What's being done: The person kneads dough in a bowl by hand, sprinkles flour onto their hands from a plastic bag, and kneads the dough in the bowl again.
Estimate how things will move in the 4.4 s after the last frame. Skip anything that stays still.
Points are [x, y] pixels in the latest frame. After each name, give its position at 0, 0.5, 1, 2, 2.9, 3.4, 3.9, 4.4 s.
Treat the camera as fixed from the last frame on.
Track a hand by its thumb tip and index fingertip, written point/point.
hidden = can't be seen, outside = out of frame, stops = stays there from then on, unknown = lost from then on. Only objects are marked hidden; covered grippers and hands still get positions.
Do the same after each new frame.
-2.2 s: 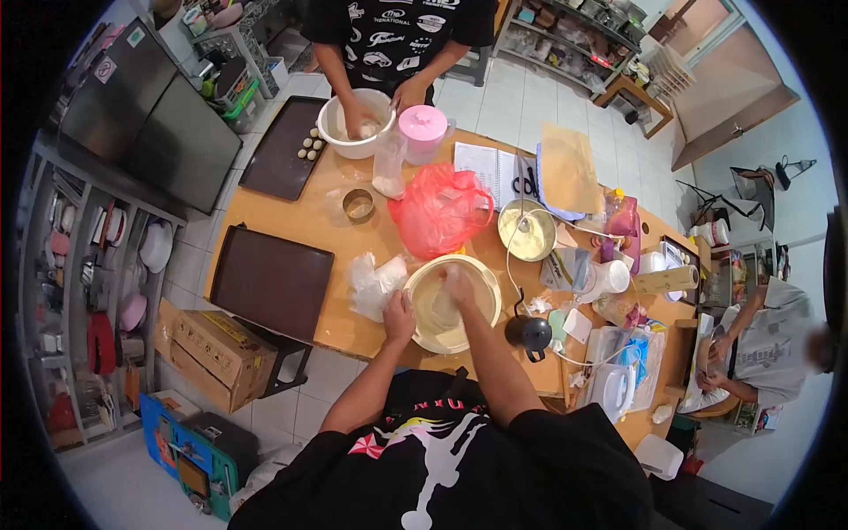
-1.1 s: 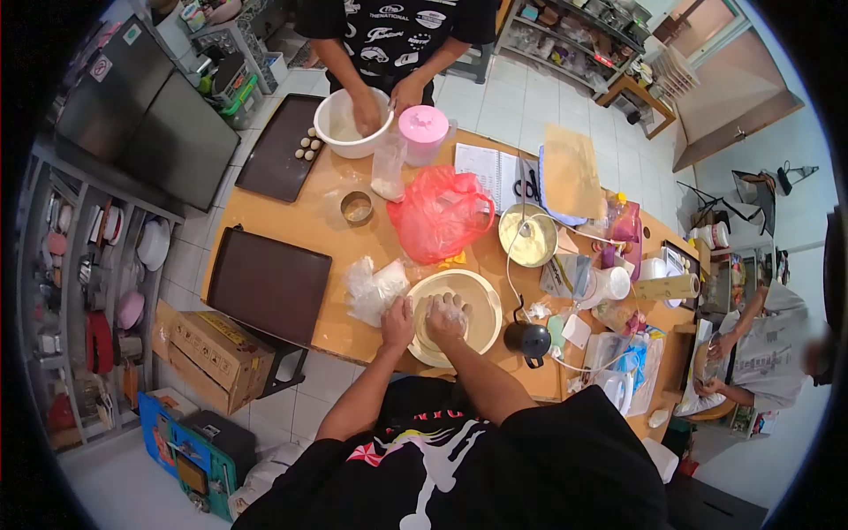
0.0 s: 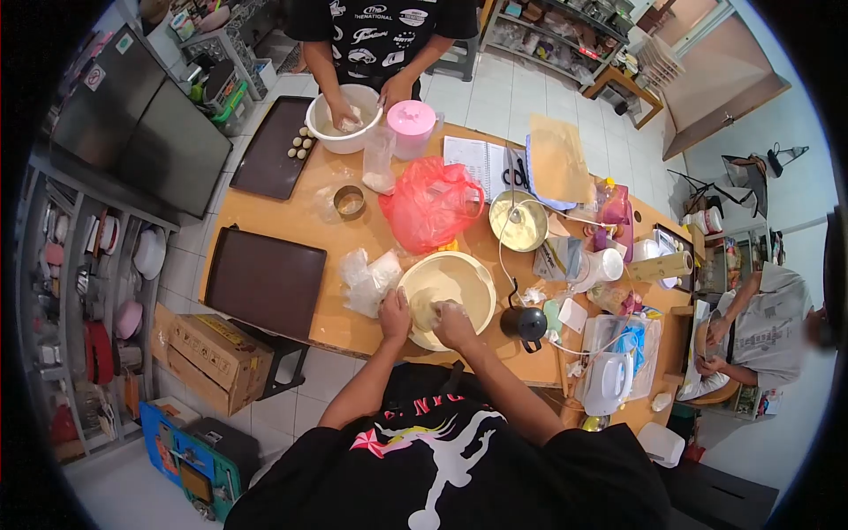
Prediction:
pale dough lump: [428, 309] [422, 295] [429, 299] [428, 314] [433, 299] [450, 318] [434, 308] [435, 295]
right hand: [430, 317]/[435, 309] [414, 291]/[421, 290] [450, 271]/[442, 278] [416, 305]/[421, 306] [452, 264]/[438, 267] [435, 315]/[448, 321] [422, 300]/[432, 299] [426, 274]/[434, 277]

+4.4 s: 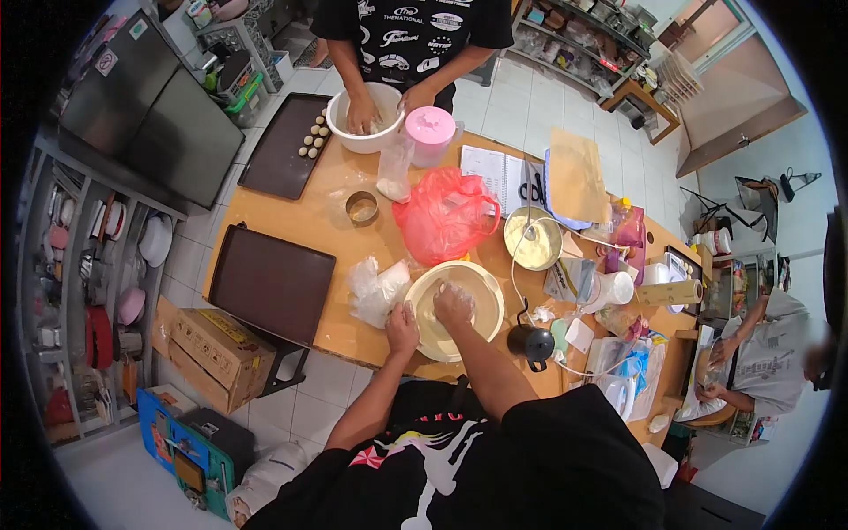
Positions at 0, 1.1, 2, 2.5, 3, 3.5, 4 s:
pale dough lump: [444, 309] [440, 328] [450, 312] [459, 303] [442, 312] stops
right hand: [437, 288]/[444, 291] [431, 326]/[439, 312] [459, 275]/[451, 275] [453, 280]/[460, 281] [437, 293]/[446, 293] [435, 303]/[445, 299] [455, 314]/[467, 303]

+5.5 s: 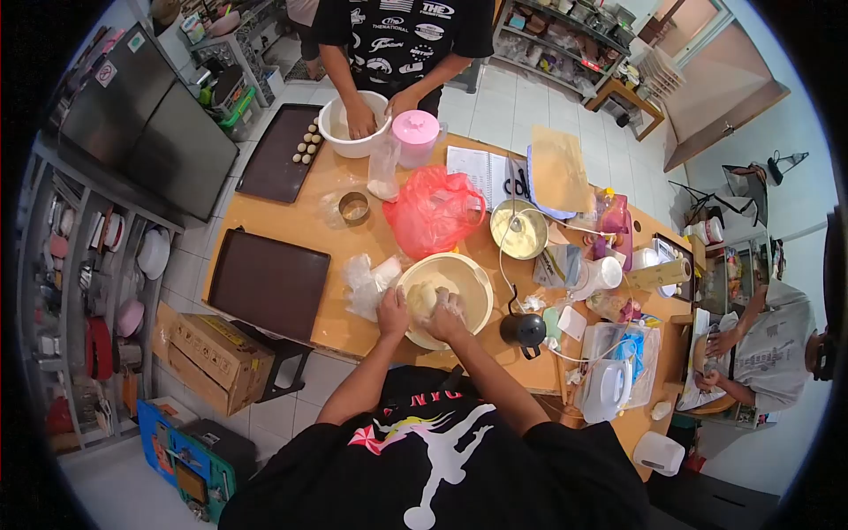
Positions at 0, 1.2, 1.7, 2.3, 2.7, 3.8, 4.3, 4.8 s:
clear plastic bag of flour: [371, 285] [371, 285] [371, 278] [397, 273] [418, 275] [394, 292] [401, 286] [410, 287]
left hand: [401, 288]/[398, 297] [357, 320]/[344, 314] [357, 312]/[354, 310] [380, 314]/[380, 306] [383, 304]/[389, 300] [365, 280]/[365, 275] [379, 271]/[380, 266] [394, 278]/[394, 271]
right hand: [423, 314]/[436, 287] [390, 292]/[397, 283] [377, 275]/[376, 275] [427, 267]/[426, 262] [449, 271]/[447, 267] [415, 311]/[408, 310] [419, 309]/[412, 309] [420, 303]/[404, 311]

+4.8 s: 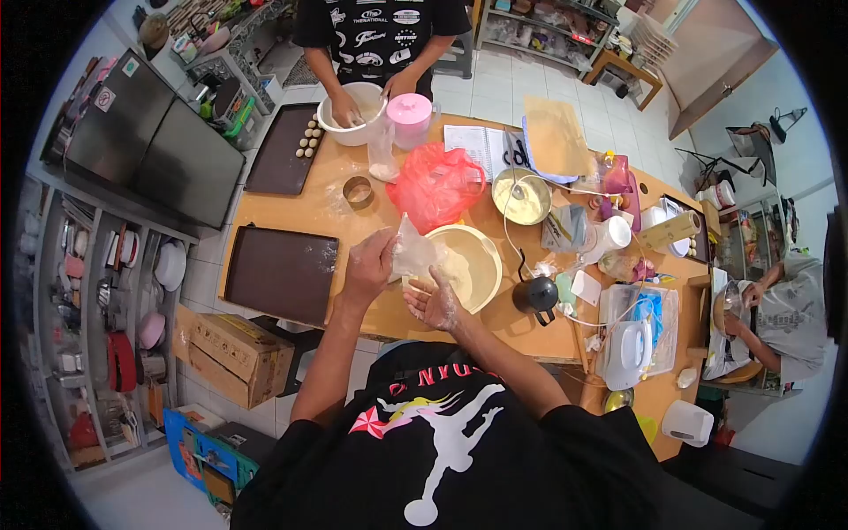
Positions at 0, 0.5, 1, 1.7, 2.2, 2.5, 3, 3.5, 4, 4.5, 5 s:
pale dough lump: [453, 272] [453, 272] [453, 272] [453, 272] [453, 272] [453, 272] [453, 272] [444, 271] [445, 285] [450, 306] [451, 294]
clear plastic bag of flour: [412, 253] [412, 254] [411, 254] [409, 255] [401, 267] [398, 274] [384, 270] stops
cream mixing bowl: [454, 270] [454, 270] [454, 270] [454, 270] [454, 270] [454, 270] [454, 270] [453, 273] [465, 283] stops
left hand: [392, 241]/[392, 234] [392, 243]/[393, 239] [391, 241]/[391, 238] [384, 238]/[384, 238] [364, 252]/[365, 253] [365, 274]/[366, 278] [367, 294]/[361, 297] [410, 276]/[405, 280] [422, 275]/[418, 280] stops
right hand: [426, 272]/[411, 282] [428, 274]/[421, 278] [430, 276]/[425, 278] [425, 280]/[427, 281] [434, 278]/[435, 280] [431, 278]/[436, 279] [399, 272]/[402, 268] [452, 245]/[456, 243] [448, 279]/[448, 267] [436, 306]/[438, 302] [441, 281]/[437, 277]

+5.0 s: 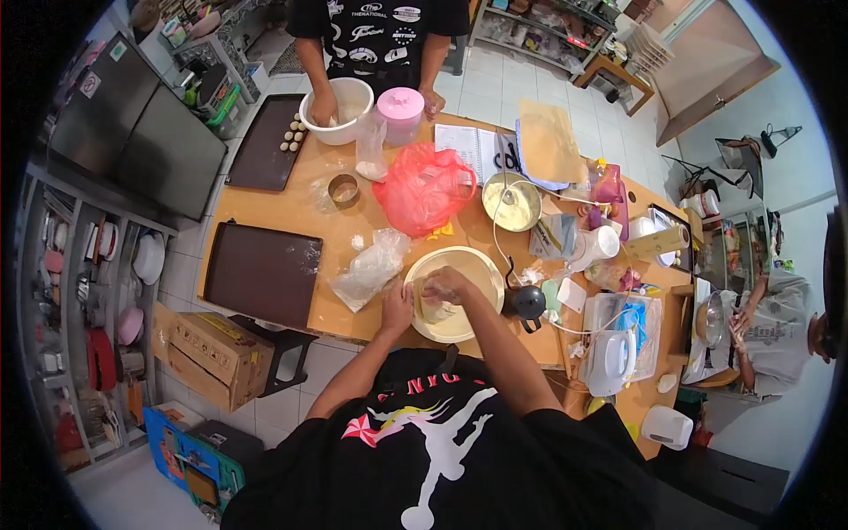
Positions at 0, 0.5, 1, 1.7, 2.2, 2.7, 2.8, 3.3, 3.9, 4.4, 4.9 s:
pale dough lump: [435, 297] [434, 297] [443, 316] [432, 301] [440, 304] [434, 311] [432, 307] [435, 289] [434, 294] [430, 309] [429, 294]
right hand: [427, 287]/[423, 282] [426, 291]/[433, 284] [442, 325]/[441, 322] [429, 309]/[422, 309] [434, 306]/[437, 302] [430, 318]/[431, 312] [426, 311]/[428, 308] [449, 271]/[445, 276] [437, 292]/[447, 283] [431, 317]/[435, 313] [427, 281]/[424, 286]

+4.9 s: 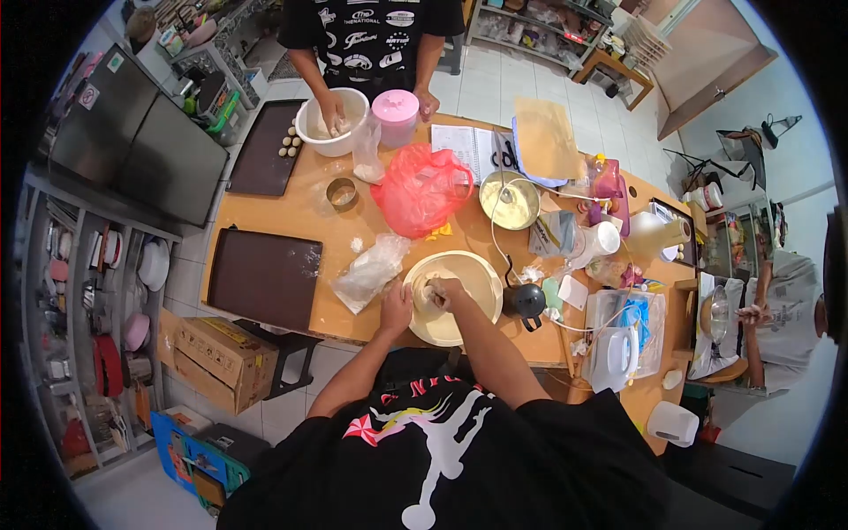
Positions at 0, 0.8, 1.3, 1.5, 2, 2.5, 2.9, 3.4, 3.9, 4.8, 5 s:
pale dough lump: [429, 294] [433, 290] [431, 285] [441, 298] [445, 295] [449, 287] [440, 299] [436, 306] [446, 288] [446, 310] [446, 306]
right hand: [426, 282]/[424, 287] [438, 315]/[437, 292] [436, 289]/[439, 280] [444, 291]/[443, 293] [440, 283]/[447, 279] [442, 272]/[451, 270] [433, 300]/[435, 296] [422, 306]/[428, 305] [451, 260]/[449, 268] [431, 314]/[437, 300] [431, 308]/[440, 304]

